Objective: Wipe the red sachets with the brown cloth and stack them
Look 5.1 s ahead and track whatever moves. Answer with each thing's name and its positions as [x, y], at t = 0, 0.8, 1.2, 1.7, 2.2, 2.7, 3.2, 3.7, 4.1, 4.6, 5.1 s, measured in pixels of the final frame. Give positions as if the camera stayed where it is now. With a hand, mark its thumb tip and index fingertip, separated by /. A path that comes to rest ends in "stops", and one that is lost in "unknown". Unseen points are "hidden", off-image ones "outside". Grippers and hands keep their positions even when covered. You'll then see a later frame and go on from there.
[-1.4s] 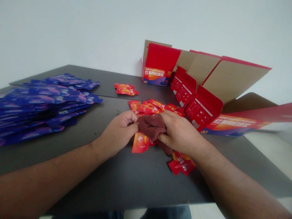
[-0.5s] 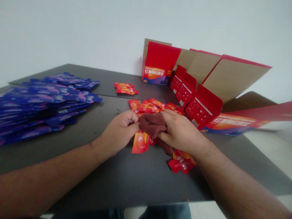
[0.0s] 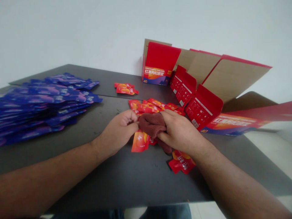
brown cloth: [152, 125] [151, 132] [152, 126] [151, 131] [151, 130] [152, 129] [152, 130] [142, 149] [152, 125] [171, 115] [164, 129]
red sachet: [141, 139] [141, 143] [141, 140] [141, 142] [141, 142] [141, 142] [141, 143] [141, 126] [142, 139] [134, 130] [143, 135]
left hand: [141, 125]/[136, 126] [142, 126]/[137, 127] [142, 126]/[137, 127] [142, 126]/[137, 127] [141, 126]/[137, 127] [143, 127]/[138, 128] [143, 126]/[137, 128] [141, 122]/[133, 121] [144, 125]/[137, 123] [143, 120]/[140, 121] [146, 120]/[143, 122]
right hand: [161, 130]/[159, 126] [159, 135]/[158, 132] [160, 132]/[158, 128] [160, 134]/[158, 131] [160, 135]/[158, 131] [162, 134]/[159, 131] [160, 134]/[158, 130] [152, 149]/[149, 143] [157, 132]/[156, 126] [162, 113]/[160, 104] [154, 129]/[154, 123]

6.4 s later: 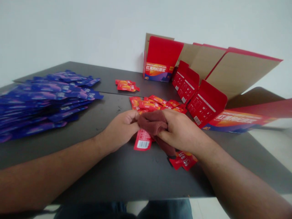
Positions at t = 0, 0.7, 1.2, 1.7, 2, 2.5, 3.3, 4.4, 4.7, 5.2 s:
brown cloth: [154, 125] [154, 125] [158, 119] [155, 121] [165, 109] [160, 110] [171, 102] [172, 113] [170, 135] [165, 136]
red sachet: [144, 138] [144, 139] [147, 136] [145, 133] [144, 129] [105, 125] [96, 124] [82, 129] [77, 130] [77, 130]
red sachet: hidden hidden hidden hidden hidden [137, 119] [137, 119] [131, 113] [149, 129] [140, 127]
right hand: [159, 129]/[155, 124] [158, 131]/[151, 123] [157, 122]/[152, 112] [156, 126]/[149, 116] [163, 112]/[158, 100] [161, 114]/[158, 103] [171, 104]/[165, 92] [167, 112]/[165, 103] [165, 128]/[156, 121] [157, 132]/[152, 125]

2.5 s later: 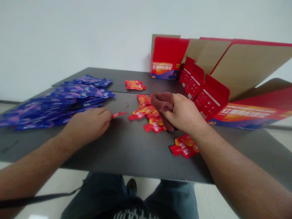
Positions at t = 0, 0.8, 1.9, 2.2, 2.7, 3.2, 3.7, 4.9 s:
brown cloth: [162, 105] [171, 97] [173, 107] [169, 124] [165, 125] [160, 127] [156, 126] [151, 136]
red sachet: [116, 115] [110, 115] [100, 118] [97, 119] stops
red sachet: [142, 113] [142, 113] [137, 107] [147, 115] [142, 116] [142, 122] [142, 129] [146, 113]
left hand: [109, 118]/[108, 120] [112, 119]/[112, 117] [126, 102]/[130, 101] [142, 106]/[146, 105] [141, 106]/[143, 105] [144, 115]/[141, 120] [146, 120]/[143, 123] [146, 118]/[142, 121]
right hand: [164, 108]/[162, 99] [171, 98]/[166, 88] [168, 105]/[167, 98] [163, 117]/[158, 113] [157, 121]/[155, 117] [152, 125]/[149, 116] [161, 125]/[163, 125] [158, 129]/[156, 128]

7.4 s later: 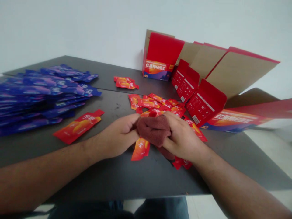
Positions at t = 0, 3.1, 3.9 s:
brown cloth: [154, 130] [172, 133] [155, 123]
red sachet: [142, 146] [142, 141] [139, 140]
left hand: [145, 129]/[146, 132] [136, 116]/[139, 111] [142, 124]/[137, 130]
right hand: [158, 131]/[158, 127] [159, 136]/[151, 126] [160, 129]/[159, 123]

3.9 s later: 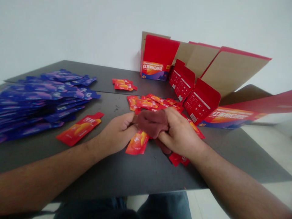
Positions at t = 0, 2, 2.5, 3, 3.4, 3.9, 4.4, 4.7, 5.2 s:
brown cloth: [152, 123] [147, 131] [146, 136] [144, 141] [157, 117] [158, 117] [149, 128] [143, 141] [156, 120]
red sachet: [138, 140] [140, 119] [141, 120] [142, 122] [140, 136] [140, 137] [139, 137] [141, 120] [139, 139]
left hand: [140, 125]/[136, 131] [136, 118]/[131, 123] unknown
right hand: [158, 128]/[156, 122] [155, 135]/[150, 132] [156, 135]/[151, 133] [156, 136]/[152, 134] [161, 124]/[160, 121] [161, 124]/[160, 119] [158, 132]/[157, 130] [153, 138]/[148, 135] [161, 128]/[160, 126]

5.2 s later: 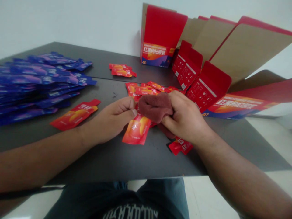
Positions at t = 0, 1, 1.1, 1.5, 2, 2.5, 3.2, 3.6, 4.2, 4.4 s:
brown cloth: [156, 108] [149, 117] [146, 124] [142, 126] [166, 97] [164, 116] [166, 116] [169, 112] [151, 117] [158, 109]
red sachet: [138, 127] [136, 128] [140, 109] [140, 106] [139, 123] [129, 117] [141, 121] [141, 125] [137, 131] [140, 124]
left hand: [139, 113]/[135, 115] [136, 111]/[131, 115] [134, 110]/[129, 113] [133, 107]/[128, 112] [138, 114]/[131, 116] [142, 108]/[137, 115] [140, 107]/[136, 112] [141, 115]/[135, 121] [141, 114]/[137, 120] [140, 113]/[134, 120]
right hand: [161, 115]/[161, 113] [158, 121]/[157, 119] [156, 125]/[154, 123] [150, 128]/[146, 125] [165, 100]/[164, 93] [159, 116]/[155, 108] [158, 114]/[158, 110] [159, 107]/[159, 103] [159, 117]/[155, 111] [159, 115]/[153, 107]

